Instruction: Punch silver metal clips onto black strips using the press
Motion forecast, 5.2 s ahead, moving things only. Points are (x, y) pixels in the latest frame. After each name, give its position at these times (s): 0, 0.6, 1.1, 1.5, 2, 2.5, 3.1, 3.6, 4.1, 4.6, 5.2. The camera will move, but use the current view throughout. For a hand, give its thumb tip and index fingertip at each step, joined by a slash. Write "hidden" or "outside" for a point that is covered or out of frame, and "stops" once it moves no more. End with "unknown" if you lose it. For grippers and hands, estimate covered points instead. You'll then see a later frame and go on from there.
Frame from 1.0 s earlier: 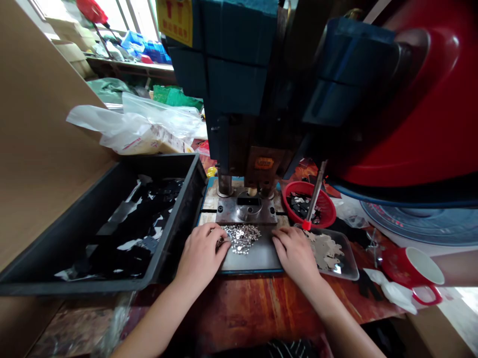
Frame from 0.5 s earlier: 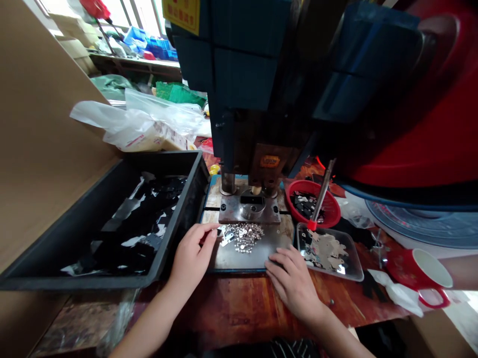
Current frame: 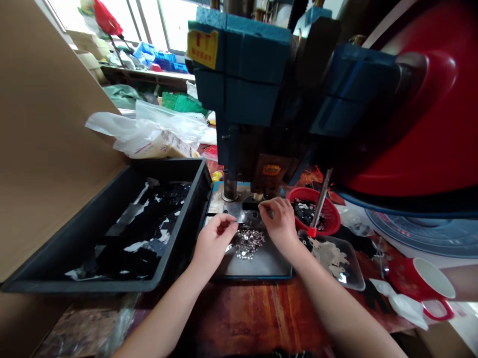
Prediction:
black strip: (251, 206) (253, 205) (254, 205) (254, 205) (252, 204) (254, 205) (254, 205) (253, 206) (307, 207) hidden hidden
silver metal clip: (239, 222) (249, 205) (252, 205) (252, 205) hidden hidden hidden hidden hidden hidden hidden
left hand: (237, 223)/(235, 221) (245, 205)/(247, 203) (248, 201)/(250, 201) (247, 202)/(250, 202) (247, 200)/(249, 198) (244, 216)/(246, 212) (232, 230)/(235, 225) (206, 275)/(214, 269) (137, 233)/(141, 225) (162, 237)/(163, 227) (156, 237)/(157, 227)
right hand: (262, 207)/(261, 210) (260, 211)/(256, 203) (260, 212)/(256, 205) (259, 213)/(255, 206) (255, 214)/(253, 206) (316, 234)/(294, 229) (309, 231)/(295, 228) (260, 206)/(262, 202) (314, 203)/(311, 198) (248, 307)/(236, 302) (242, 300)/(233, 300)

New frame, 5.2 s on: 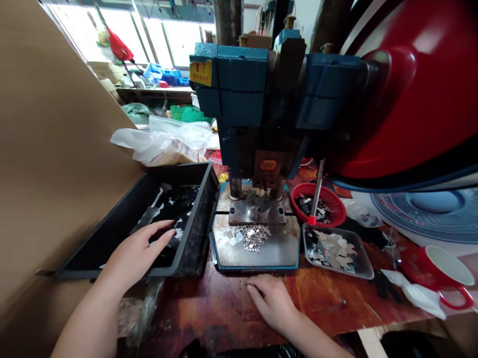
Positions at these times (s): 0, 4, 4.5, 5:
bunch of black strips: hidden (167, 230) (249, 304) (260, 303)
left hand: (173, 231)/(173, 223) (165, 227)/(171, 204) (248, 318)/(252, 285) (225, 309)/(237, 286)
right hand: (251, 288)/(243, 289) (244, 289)/(240, 290) (263, 315)/(268, 331) (284, 278)/(283, 290)

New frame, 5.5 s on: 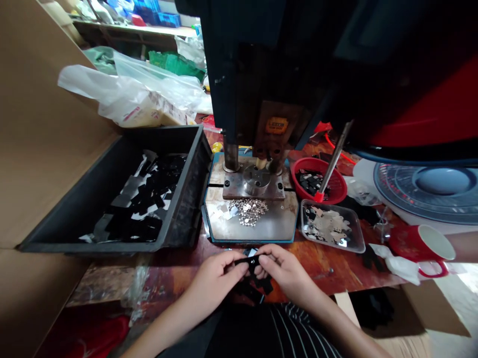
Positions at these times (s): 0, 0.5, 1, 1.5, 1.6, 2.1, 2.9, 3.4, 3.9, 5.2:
black strip: (247, 263) (236, 231) (243, 220) (245, 210) (245, 210) (250, 211) (253, 172) stops
silver metal clip: hidden hidden hidden hidden hidden hidden hidden hidden (228, 207) (227, 195)
left hand: (249, 265)/(255, 267) (229, 232)/(234, 234) (234, 223)/(241, 220) (234, 209)/(242, 210) (234, 209)/(242, 208) (241, 218)/(241, 194) (248, 173)/(251, 168) (219, 180)/(223, 172) (225, 212)/(226, 206) (224, 200)/(229, 191)
right hand: (260, 257)/(255, 258) (261, 224)/(257, 222) (265, 185)/(261, 189) (264, 171)/(261, 173) (264, 180)/(258, 179) (268, 219)/(257, 218) (263, 173)/(261, 172) (275, 176)/(272, 176) (283, 202)/(278, 203) (264, 172)/(263, 175)

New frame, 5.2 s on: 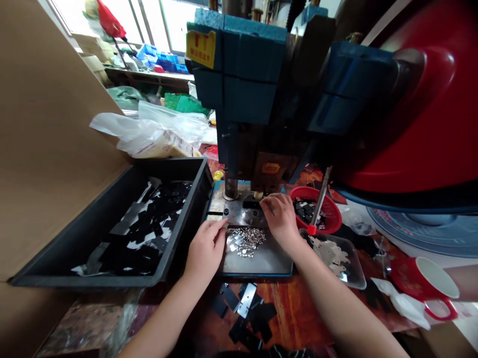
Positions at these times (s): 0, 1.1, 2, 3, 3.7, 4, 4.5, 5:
black strip: hidden hidden hidden hidden hidden (245, 300) (251, 298) (237, 256)
silver metal clip: (227, 225) (251, 203) hidden hidden hidden hidden hidden hidden
left hand: (224, 229)/(229, 220) (248, 201)/(250, 200) (230, 220)/(234, 217) (233, 277)/(236, 278) (237, 309)/(241, 300) (231, 311)/(235, 304) (237, 297)/(239, 299) (227, 257)/(225, 255)
right hand: (263, 203)/(262, 204) (260, 215)/(256, 205) (317, 233)/(297, 231) unknown

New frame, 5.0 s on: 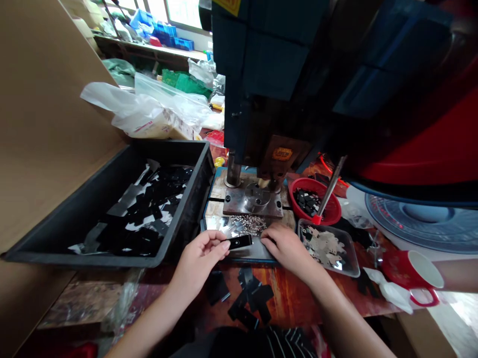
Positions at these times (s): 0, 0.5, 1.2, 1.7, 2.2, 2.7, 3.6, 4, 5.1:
black strip: (238, 242) (245, 223) (251, 223) (260, 196) (259, 188) stops
silver metal clip: hidden hidden hidden hidden hidden hidden (232, 229) (238, 229) (243, 213)
left hand: (229, 243)/(226, 240) (235, 224)/(235, 218) (242, 229)/(242, 214) (253, 199)/(253, 195) (249, 191)/(254, 184) (218, 200)/(221, 193) (229, 235)/(229, 233) (234, 235)/(238, 232) (240, 214)/(241, 210)
right hand: (263, 239)/(262, 242) (260, 195)/(257, 194) (264, 227)/(259, 228) (267, 200)/(265, 198) (263, 191)/(261, 186) (287, 206)/(281, 212) (280, 248)/(276, 234) (283, 265)/(272, 259) (262, 191)/(260, 193)

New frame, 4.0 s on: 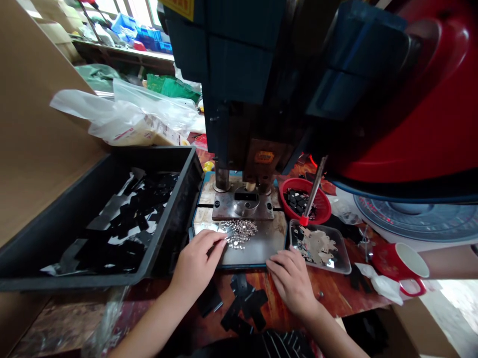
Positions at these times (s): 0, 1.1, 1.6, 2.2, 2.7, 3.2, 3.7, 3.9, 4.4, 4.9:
black strip: (246, 196) (246, 196) (246, 196) (246, 196) (244, 196) (243, 196) (245, 196) (245, 196) (244, 197) (296, 202)
silver metal clip: (227, 236) (231, 218) (235, 204) (236, 197) (243, 196) hidden hidden hidden hidden hidden
left hand: (223, 242)/(227, 239) (227, 221)/(229, 216) (230, 204)/(231, 201) (232, 196)/(233, 193) (239, 193)/(240, 192) (237, 192)/(240, 189) (230, 208)/(232, 207) (224, 220)/(226, 218) (207, 243)/(203, 222) (221, 262)/(221, 237)
right hand: (275, 269)/(264, 263) (251, 195)/(249, 196) (244, 206)/(244, 194) (242, 210)/(243, 196) (249, 209)/(247, 198) (246, 208)/(245, 198) (309, 225)/(288, 220) (303, 220)/(287, 217) (254, 197)/(257, 196) (293, 208)/(294, 205)

